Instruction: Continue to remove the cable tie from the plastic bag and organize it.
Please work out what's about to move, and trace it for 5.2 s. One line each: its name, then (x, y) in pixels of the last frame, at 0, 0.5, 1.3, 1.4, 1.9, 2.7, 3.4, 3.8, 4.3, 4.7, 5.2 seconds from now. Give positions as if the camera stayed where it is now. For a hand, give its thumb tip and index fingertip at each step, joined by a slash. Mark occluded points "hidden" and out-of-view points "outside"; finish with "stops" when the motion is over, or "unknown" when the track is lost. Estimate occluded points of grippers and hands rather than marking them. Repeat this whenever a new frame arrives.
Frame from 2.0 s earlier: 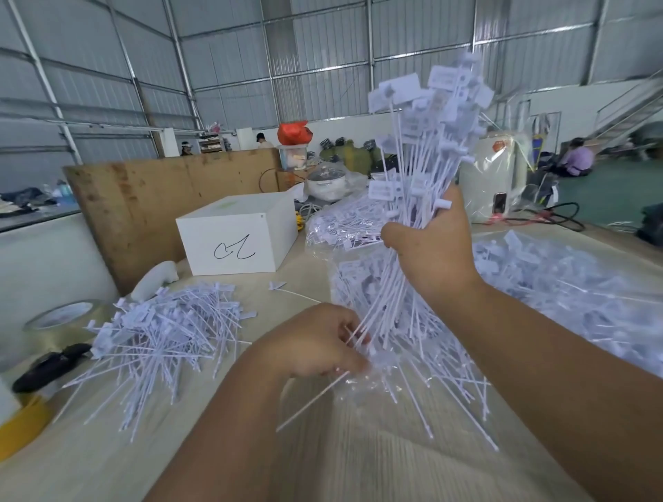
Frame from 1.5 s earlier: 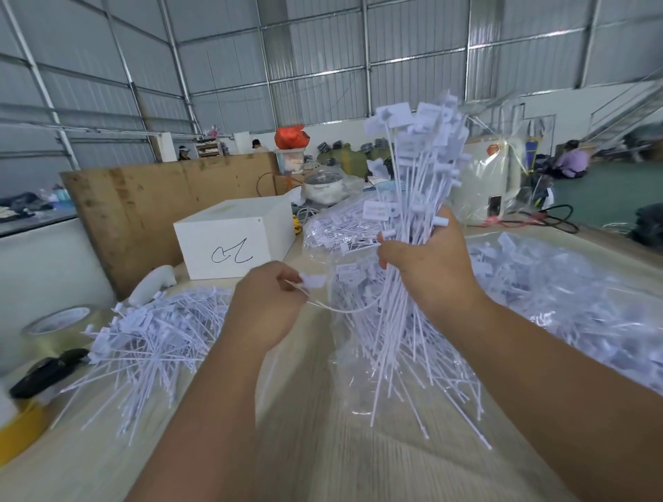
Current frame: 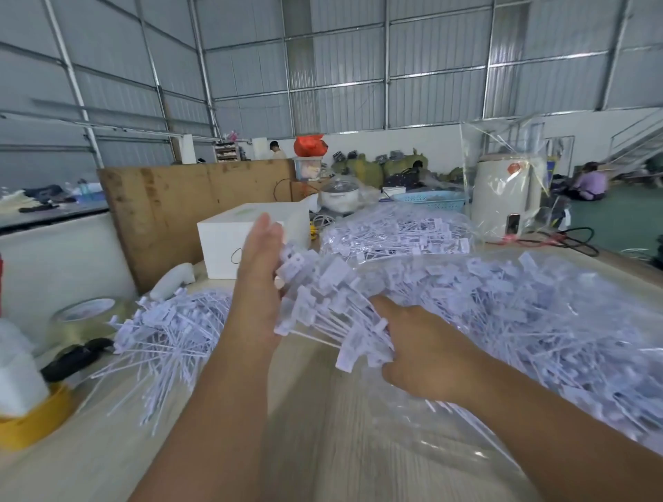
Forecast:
bundle of white cable ties: (347, 316) (379, 312) (356, 342) (358, 341) (351, 356) (359, 349) (357, 360) (352, 347) (368, 343) (378, 324) (386, 312)
left hand: (275, 219)/(276, 213) (365, 266)/(370, 249) (339, 285)/(356, 294) (347, 289)/(361, 300) (312, 303)/(319, 301) (322, 296)/(325, 299) (333, 314)/(336, 311) (333, 287)/(344, 287) (351, 286)/(346, 273) (410, 378)/(365, 362) (376, 328)/(368, 337)
right hand: (382, 358)/(358, 299) (396, 346)/(389, 276) (393, 360)/(372, 310) (394, 364)/(373, 313) (393, 370)/(359, 322) (407, 364)/(384, 326) (392, 381)/(381, 337) (398, 363)/(378, 326) (398, 355)/(385, 315) (391, 355)/(396, 319) (398, 342)/(404, 314)

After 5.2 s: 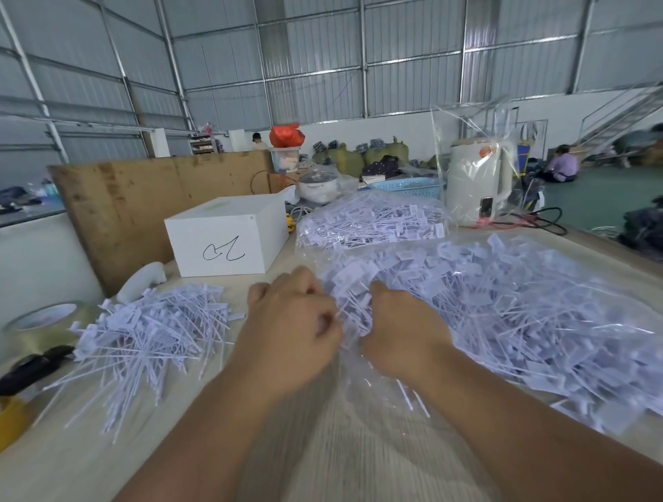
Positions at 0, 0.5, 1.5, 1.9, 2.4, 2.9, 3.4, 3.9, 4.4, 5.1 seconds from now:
bundle of white cable ties: (354, 300) (345, 309) (333, 325) (326, 329) (329, 331) (347, 329) (304, 335) (312, 339) (337, 272) (353, 299)
left hand: (340, 317)/(334, 326) (249, 287)/(274, 282) (204, 288)/(239, 285) (233, 274)/(257, 285) (284, 289)/(299, 302) (335, 311)/(358, 261) (284, 250)/(287, 242) (309, 275)/(318, 263) (291, 292)/(323, 253) (338, 328)/(329, 346)
right hand: (367, 330)/(373, 302) (374, 332)/(369, 288) (369, 337)/(359, 306) (367, 342)/(355, 308) (363, 343)/(353, 309) (355, 340)/(359, 317) (343, 348)/(331, 311) (346, 351)/(335, 315) (336, 297)/(354, 260) (345, 319)/(349, 298)

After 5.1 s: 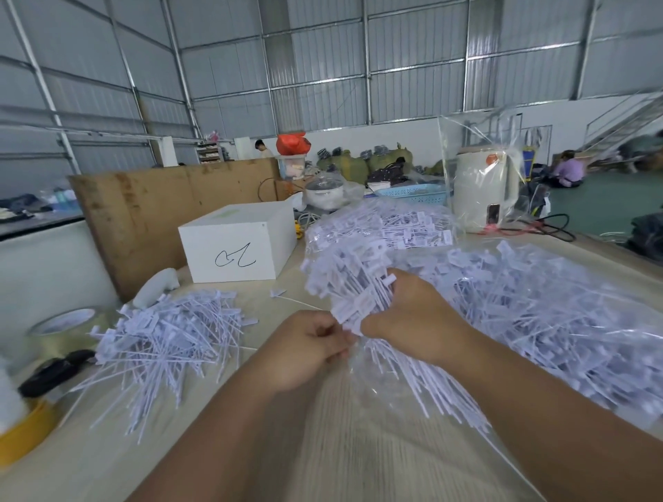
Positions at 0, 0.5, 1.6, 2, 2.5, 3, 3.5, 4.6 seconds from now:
bundle of white cable ties: (368, 305) (377, 281) (397, 270) (420, 272) (427, 280) (366, 311) (408, 287) (443, 276)
left hand: (353, 334)/(345, 352) (345, 298)/(337, 285) (393, 354)/(396, 340) (384, 367)/(375, 296) (342, 339)/(352, 309) (316, 282)/(315, 274) (376, 300)/(365, 280) (401, 314)/(393, 320)
right hand: (361, 325)/(364, 304) (364, 298)/(367, 272) (364, 266)/(374, 261) (396, 262)/(412, 264) (400, 274)/(421, 279) (330, 338)/(330, 331) (375, 290)/(373, 286) (406, 272)/(416, 268)

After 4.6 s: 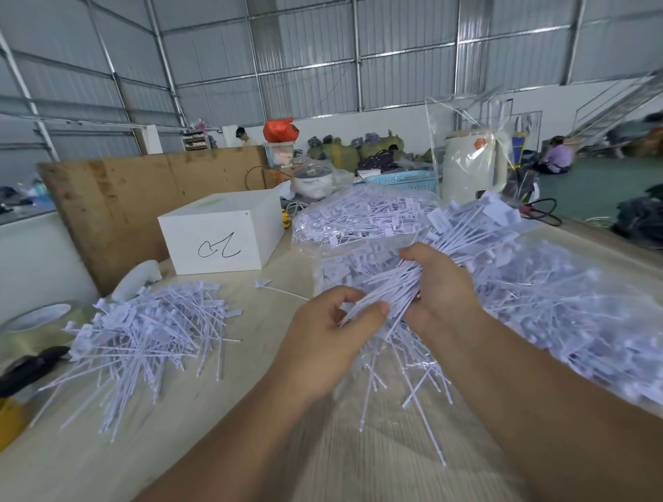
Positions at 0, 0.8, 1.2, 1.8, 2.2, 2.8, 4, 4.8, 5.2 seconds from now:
bundle of white cable ties: (427, 261) (421, 259) (422, 261) (437, 261) (444, 260) (440, 257) (462, 266) (417, 319) (401, 318)
clear plastic bag of cable ties: (492, 311) (492, 311) (492, 311) (492, 311) (494, 314) (491, 312) (507, 315) (510, 314) (490, 312)
left hand: (383, 301)/(375, 308) (357, 283)/(362, 290) (367, 287)/(357, 265) (425, 345)/(410, 262) (374, 314)/(345, 333) (364, 306)/(366, 339) (360, 313)/(349, 333) (341, 271)/(328, 295) (302, 259)/(301, 275)
right hand: (390, 258)/(401, 254) (368, 279)/(385, 278) (374, 275)/(382, 262) (388, 264)/(391, 256) (405, 259)/(420, 250) (398, 257)/(409, 254) (440, 303)/(445, 270) (454, 335)/(422, 287) (435, 323)/(391, 276)

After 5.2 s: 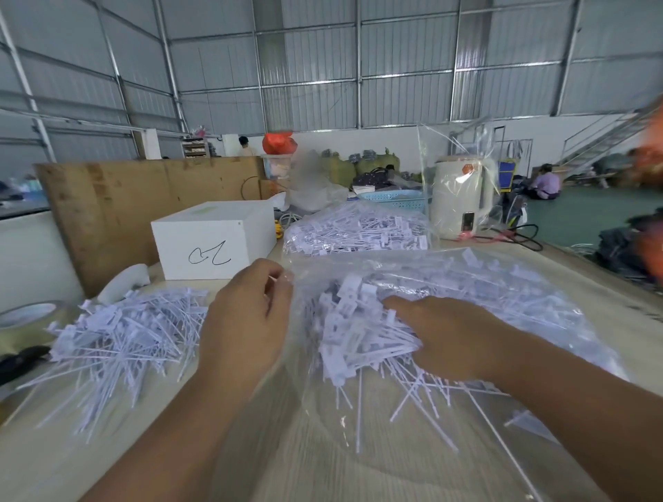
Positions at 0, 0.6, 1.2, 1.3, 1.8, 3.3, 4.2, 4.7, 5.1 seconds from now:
bundle of white cable ties: (378, 333) (370, 293) (407, 297) (406, 292) (347, 279) (352, 282) (359, 303) (348, 310) (355, 308)
clear plastic bag of cable ties: (456, 331) (425, 320) (420, 329) (423, 328) (419, 305) (408, 304) (418, 320) (425, 323) (429, 323)
left hand: (286, 272)/(284, 287) (283, 271)/(293, 300) (275, 274)/(279, 312) (274, 268)/(274, 308) (309, 281)/(290, 317) (314, 354)/(311, 352) (330, 368)/(326, 368) (321, 350)/(305, 343) (327, 290)/(314, 279)
right hand: (410, 340)/(371, 292) (369, 313)/(361, 275) (394, 306)/(402, 307) (387, 304)/(393, 310) (339, 300)/(367, 260) (341, 301)/(351, 277) (332, 341)/(381, 269) (354, 335)/(367, 276) (365, 323)/(375, 275)

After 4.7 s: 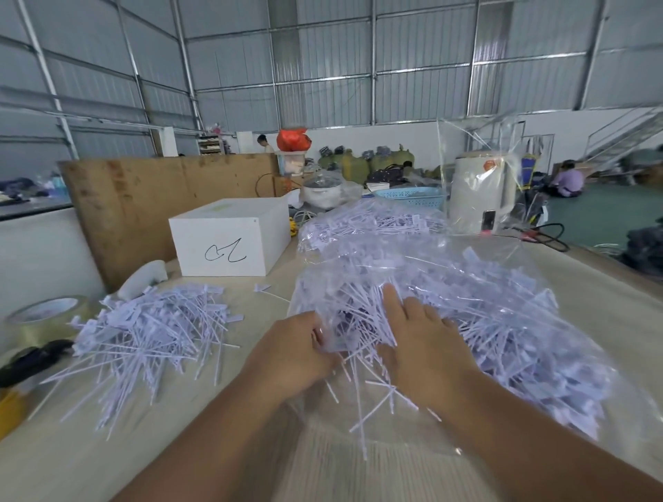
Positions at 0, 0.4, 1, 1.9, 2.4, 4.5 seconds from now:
bundle of white cable ties: (368, 311) (375, 309) (380, 303) (377, 303) (380, 303) hidden
clear plastic bag of cable ties: (451, 326) (456, 327) (458, 327) (454, 328) (455, 329) (434, 314)
left hand: (340, 351)/(324, 344) (350, 290)/(336, 278) (378, 342)/(363, 363) (383, 342)/(380, 368) (366, 336)/(364, 359) (343, 353)/(329, 368)
right hand: (374, 336)/(388, 276) (387, 325)/(397, 275) (372, 327)/(404, 268) (373, 323)/(389, 284) (371, 318)/(402, 275) (354, 353)/(343, 304)

